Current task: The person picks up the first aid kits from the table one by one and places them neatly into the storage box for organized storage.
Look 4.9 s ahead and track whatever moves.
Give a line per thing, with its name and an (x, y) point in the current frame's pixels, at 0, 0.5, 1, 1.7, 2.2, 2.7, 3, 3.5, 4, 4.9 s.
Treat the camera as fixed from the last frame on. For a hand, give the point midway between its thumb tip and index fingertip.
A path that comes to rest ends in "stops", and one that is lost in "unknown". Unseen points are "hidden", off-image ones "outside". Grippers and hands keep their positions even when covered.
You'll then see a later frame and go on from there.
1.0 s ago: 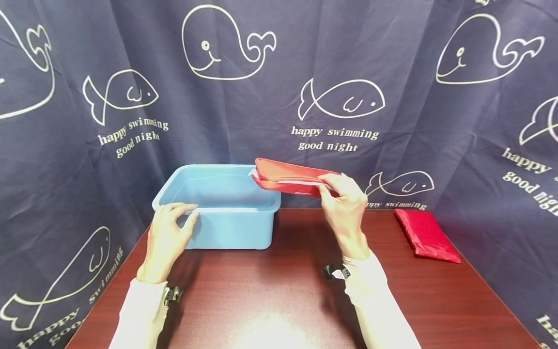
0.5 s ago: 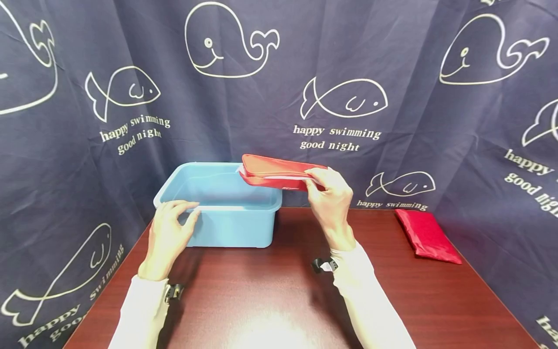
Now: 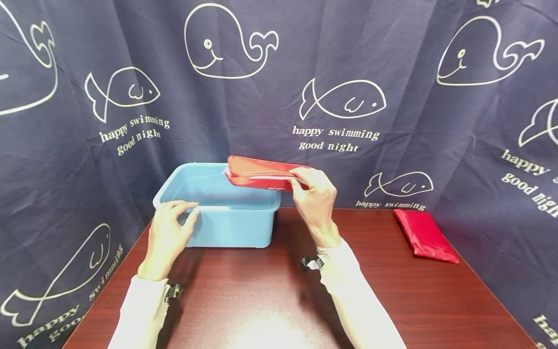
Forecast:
orange-red zippered first aid kit: (266, 174) (252, 171) (235, 168) (214, 165) (216, 168) (219, 170) (221, 171) (221, 174) (221, 177) (230, 201)
right hand: (297, 173) (283, 170) (266, 164) (243, 161) (241, 162) (242, 164) (243, 165) (245, 167) (244, 168) (241, 170)

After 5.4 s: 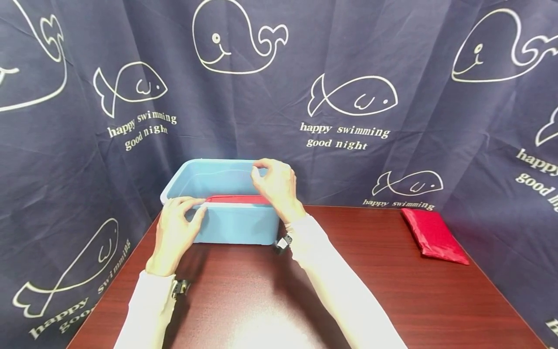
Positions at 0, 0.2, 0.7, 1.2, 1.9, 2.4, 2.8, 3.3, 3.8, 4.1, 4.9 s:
right hand: (259, 166) (266, 167) (282, 172) (294, 180) (307, 193) (314, 199) (323, 200) (335, 202) (346, 204) (351, 205) (373, 209)

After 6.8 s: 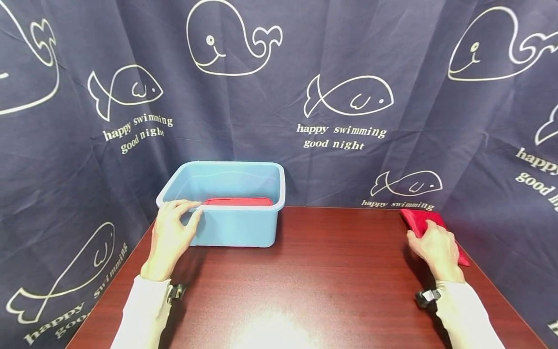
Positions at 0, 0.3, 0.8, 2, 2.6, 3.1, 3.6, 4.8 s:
flat crimson first aid pouch: (433, 237) (433, 237) (434, 236) (432, 237) (432, 236) (432, 234) (433, 230) (428, 221)
right hand: (425, 229) (428, 235) (434, 242) (437, 251) (437, 249) (436, 245) (440, 240) (453, 225)

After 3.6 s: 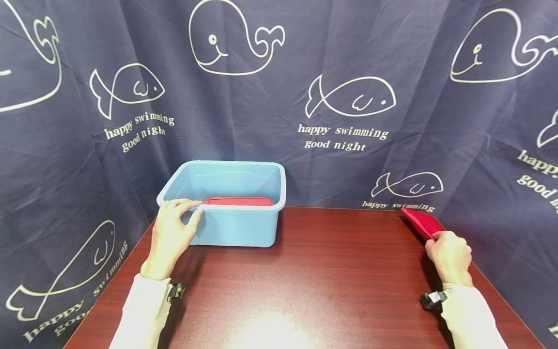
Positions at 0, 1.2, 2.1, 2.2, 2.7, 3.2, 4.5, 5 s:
flat crimson first aid pouch: (433, 232) (429, 223) (428, 218) (428, 217) (430, 214) (431, 209) (433, 201) (430, 197)
right hand: (441, 242) (453, 227) (456, 223) (457, 222) (460, 219) (462, 215) (466, 207) (464, 204)

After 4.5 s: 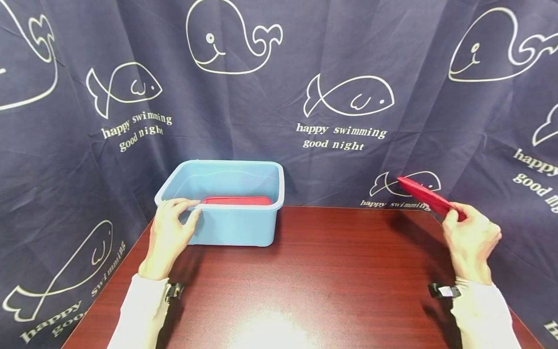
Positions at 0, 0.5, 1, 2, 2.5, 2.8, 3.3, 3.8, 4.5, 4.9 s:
flat crimson first aid pouch: (431, 200) (428, 196) (424, 194) (409, 191) (401, 191) (398, 189) (392, 186) (383, 183) (367, 178) (356, 176)
right hand: (463, 205) (461, 203) (458, 202) (441, 198) (434, 195) (430, 194) (424, 192) (413, 187) (397, 183) (385, 181)

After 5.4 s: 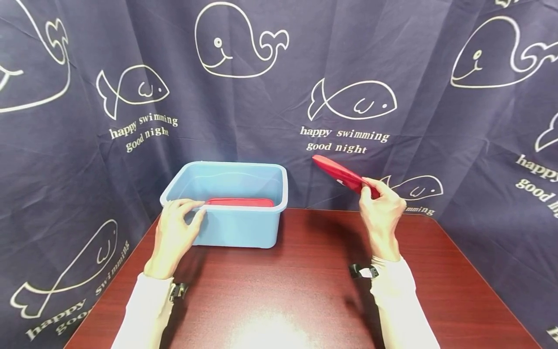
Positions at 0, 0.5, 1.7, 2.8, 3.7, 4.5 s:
flat crimson first aid pouch: (344, 175) (333, 175) (302, 174) (247, 168) (229, 167) (232, 172)
right hand: (372, 181) (360, 180) (331, 177) (275, 167) (255, 163) (256, 164)

